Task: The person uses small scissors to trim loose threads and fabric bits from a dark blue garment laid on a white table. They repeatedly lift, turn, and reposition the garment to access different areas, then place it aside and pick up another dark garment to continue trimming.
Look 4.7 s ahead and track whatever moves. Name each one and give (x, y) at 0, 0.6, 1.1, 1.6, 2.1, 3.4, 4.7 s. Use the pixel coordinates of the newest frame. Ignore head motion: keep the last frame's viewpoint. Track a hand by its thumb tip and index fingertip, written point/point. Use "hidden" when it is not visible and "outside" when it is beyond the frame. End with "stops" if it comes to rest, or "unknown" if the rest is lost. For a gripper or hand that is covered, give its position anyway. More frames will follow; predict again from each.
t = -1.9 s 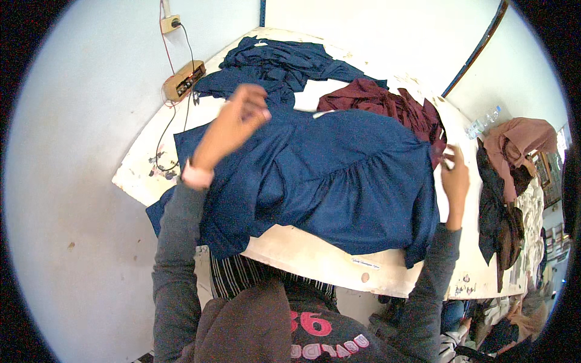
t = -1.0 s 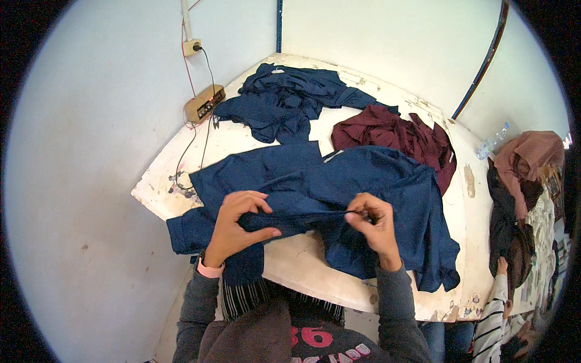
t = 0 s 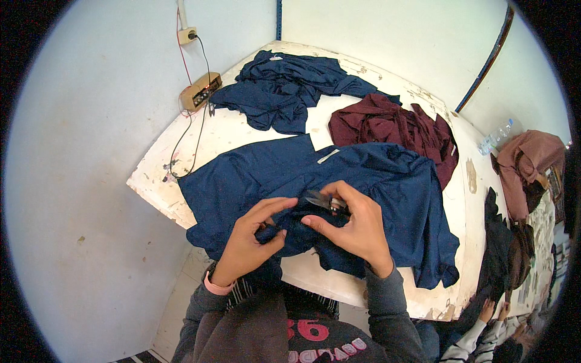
small black thread snips: (325, 202) (325, 218) (307, 268) (364, 257) (331, 253) (348, 248) (280, 267)
dark blue gathered blouse: (327, 195) (321, 194) (313, 196) (317, 197) (322, 201) (314, 214) (296, 212)
left hand: (283, 234)/(295, 203) (285, 230)/(292, 203) (269, 220)/(273, 216) (285, 293)/(297, 277) (276, 214)/(260, 199) (268, 238)/(266, 230) (250, 255)/(242, 248)
right hand: (312, 214)/(325, 204) (303, 217)/(319, 218) (303, 269)/(293, 257) (334, 254)/(342, 253) (326, 257)/(324, 241) (339, 247)/(340, 242) (279, 273)/(275, 258)

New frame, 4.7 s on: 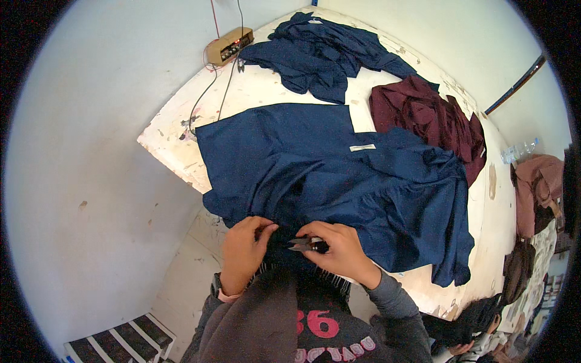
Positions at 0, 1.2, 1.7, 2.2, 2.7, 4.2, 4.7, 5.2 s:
small black thread snips: (308, 244) (313, 134) (313, 138) (330, 147) (318, 216) (474, 86) (463, 186) (435, 205)
dark blue gathered blouse: (331, 186) (336, 186) (332, 190) (340, 187) (338, 183) (366, 166) (355, 171) (337, 181)
left hand: (274, 227)/(266, 219) (287, 188)/(277, 181) (203, 215)/(204, 212) (297, 210)/(296, 202) (293, 206)/(291, 202) (228, 158)/(229, 148) (179, 166)/(184, 154) (194, 188)/(198, 178)
right hand: (305, 250)/(304, 234) (303, 137)/(304, 129) (315, 142)/(312, 126) (318, 148)/(326, 132) (309, 219)/(322, 212) (456, 70)/(456, 74) (451, 186)/(450, 181) (427, 206)/(423, 201)

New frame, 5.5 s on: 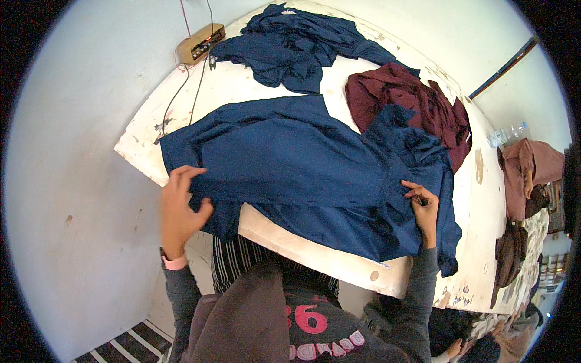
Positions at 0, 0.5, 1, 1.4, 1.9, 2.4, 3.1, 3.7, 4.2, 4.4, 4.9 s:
small black thread snips: (418, 200) (411, 200) (449, 190) (525, 132) (342, 188) (312, 200) (342, 205) (429, 197) (419, 113) (396, 46) (351, 191)
dark blue gathered blouse: (309, 177) (312, 175) (311, 175) (362, 181) (366, 189) (372, 185) (378, 186) (373, 190) (374, 151) (321, 136) (335, 145)
left hand: (206, 198)/(203, 174) (241, 191)/(242, 188) (253, 205)/(256, 191) (229, 185)/(226, 183) (278, 201)/(266, 173) (289, 204)/(271, 175) (313, 227)/(308, 199) (307, 247)/(313, 225) (228, 163)/(245, 144) (169, 156)/(193, 132) (252, 187)/(257, 168)
right hand: (412, 200)/(407, 196) (406, 202)/(401, 196) (442, 188)/(441, 175) (520, 128)/(526, 124) (316, 198)/(315, 182) (297, 202)/(310, 190) (328, 209)/(327, 194) (416, 193)/(430, 188) (449, 31)/(453, 23) (373, 45)/(363, 40) (350, 193)/(346, 181)

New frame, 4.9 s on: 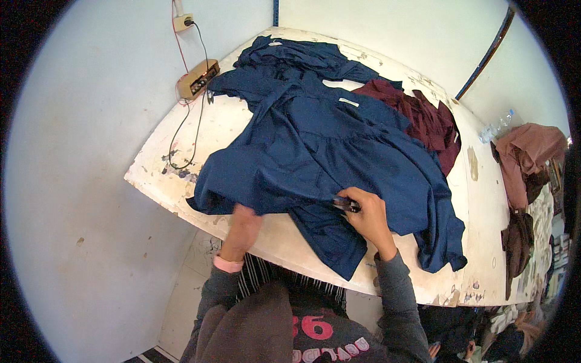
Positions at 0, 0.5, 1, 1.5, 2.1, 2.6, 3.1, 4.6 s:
small black thread snips: (346, 204) (361, 192) (386, 201) (404, 164) (336, 201) (409, 318) (394, 317) (281, 91)
dark blue gathered blouse: (327, 163) (333, 167) (319, 164) (319, 168) (330, 185) (385, 271) hidden hidden
crumpled dark blue garment: (241, 84) (241, 84) (241, 84) (241, 84) (241, 84) (241, 84) (241, 84) (261, 87)
left hand: (255, 206)/(259, 190) (295, 218)/(293, 201) (130, 170)/(134, 154) (178, 142)/(174, 141) (334, 272)/(346, 249) (301, 268)/(319, 232) (294, 243)/(296, 211) (293, 233)/(294, 205)
right hand: (345, 206)/(341, 195) (340, 188)/(343, 190) (391, 212)/(396, 180) (391, 159)/(395, 157) (322, 212)/(338, 175) (399, 327)/(397, 320) (390, 319)/(401, 304) (279, 96)/(284, 74)

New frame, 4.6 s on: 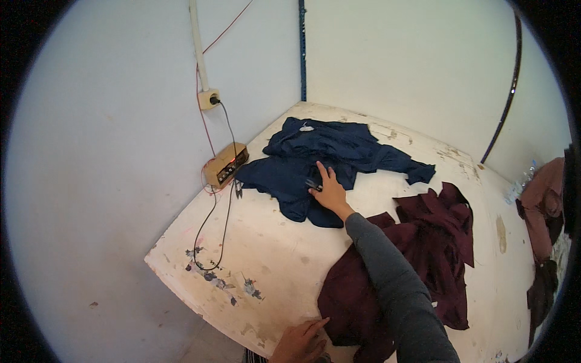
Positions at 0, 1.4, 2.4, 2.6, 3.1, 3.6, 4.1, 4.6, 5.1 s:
small black thread snips: (314, 185) (290, 172) hidden (485, 142) hidden hidden outside (358, 351) (355, 361)
dark blue buttoned blouse: (331, 143) (327, 147) (383, 138) (350, 264) outside (360, 152) (329, 271) (327, 276) (323, 288)
crumpled dark blue garment: (295, 186) (333, 213) (333, 213) (333, 213) (333, 213) hidden hidden hidden hidden
left hand: (322, 340)/(325, 316) (330, 352)/(331, 329) (370, 339)/(336, 286) (386, 316)/(354, 264) (283, 347)/(279, 312) (114, 75)/(133, 10) (198, 278)/(215, 264) (312, 335)/(319, 316) (320, 346)/(319, 340)
right hand: (312, 191)/(317, 165) (280, 179)/(282, 171) unknown

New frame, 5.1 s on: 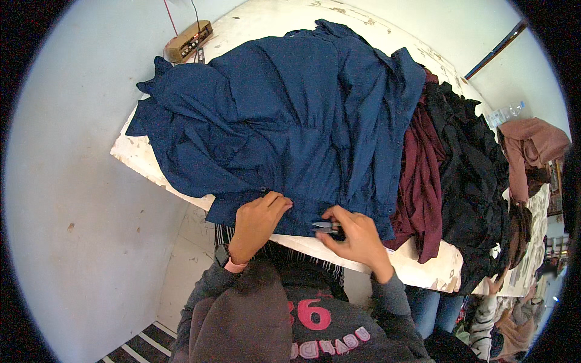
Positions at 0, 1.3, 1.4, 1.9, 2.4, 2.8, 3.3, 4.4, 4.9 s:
small black thread snips: (327, 227) (300, 207) (307, 211) (357, 212) (345, 212) (335, 215) (332, 216) (282, 194) (286, 195)
dark blue buttoned blouse: (286, 129) (289, 134) (288, 136) (290, 134) (291, 130) (293, 130) (293, 131) (271, 132) (273, 130)
left hand: (288, 209)/(287, 201) (290, 198)/(287, 194) (285, 197)/(283, 195) (209, 203)/(202, 195) (314, 212)/(317, 205) (313, 211)/(317, 202) (292, 202)/(290, 196) (261, 185)/(256, 183) (259, 172)/(253, 170)
right hand: (320, 232)/(329, 219) (296, 208)/(310, 205) (298, 208)/(313, 205) (342, 201)/(351, 200) (338, 209)/(348, 206) (329, 215)/(338, 212) (324, 214)/(332, 210) (275, 194)/(284, 190) (275, 198)/(286, 190)

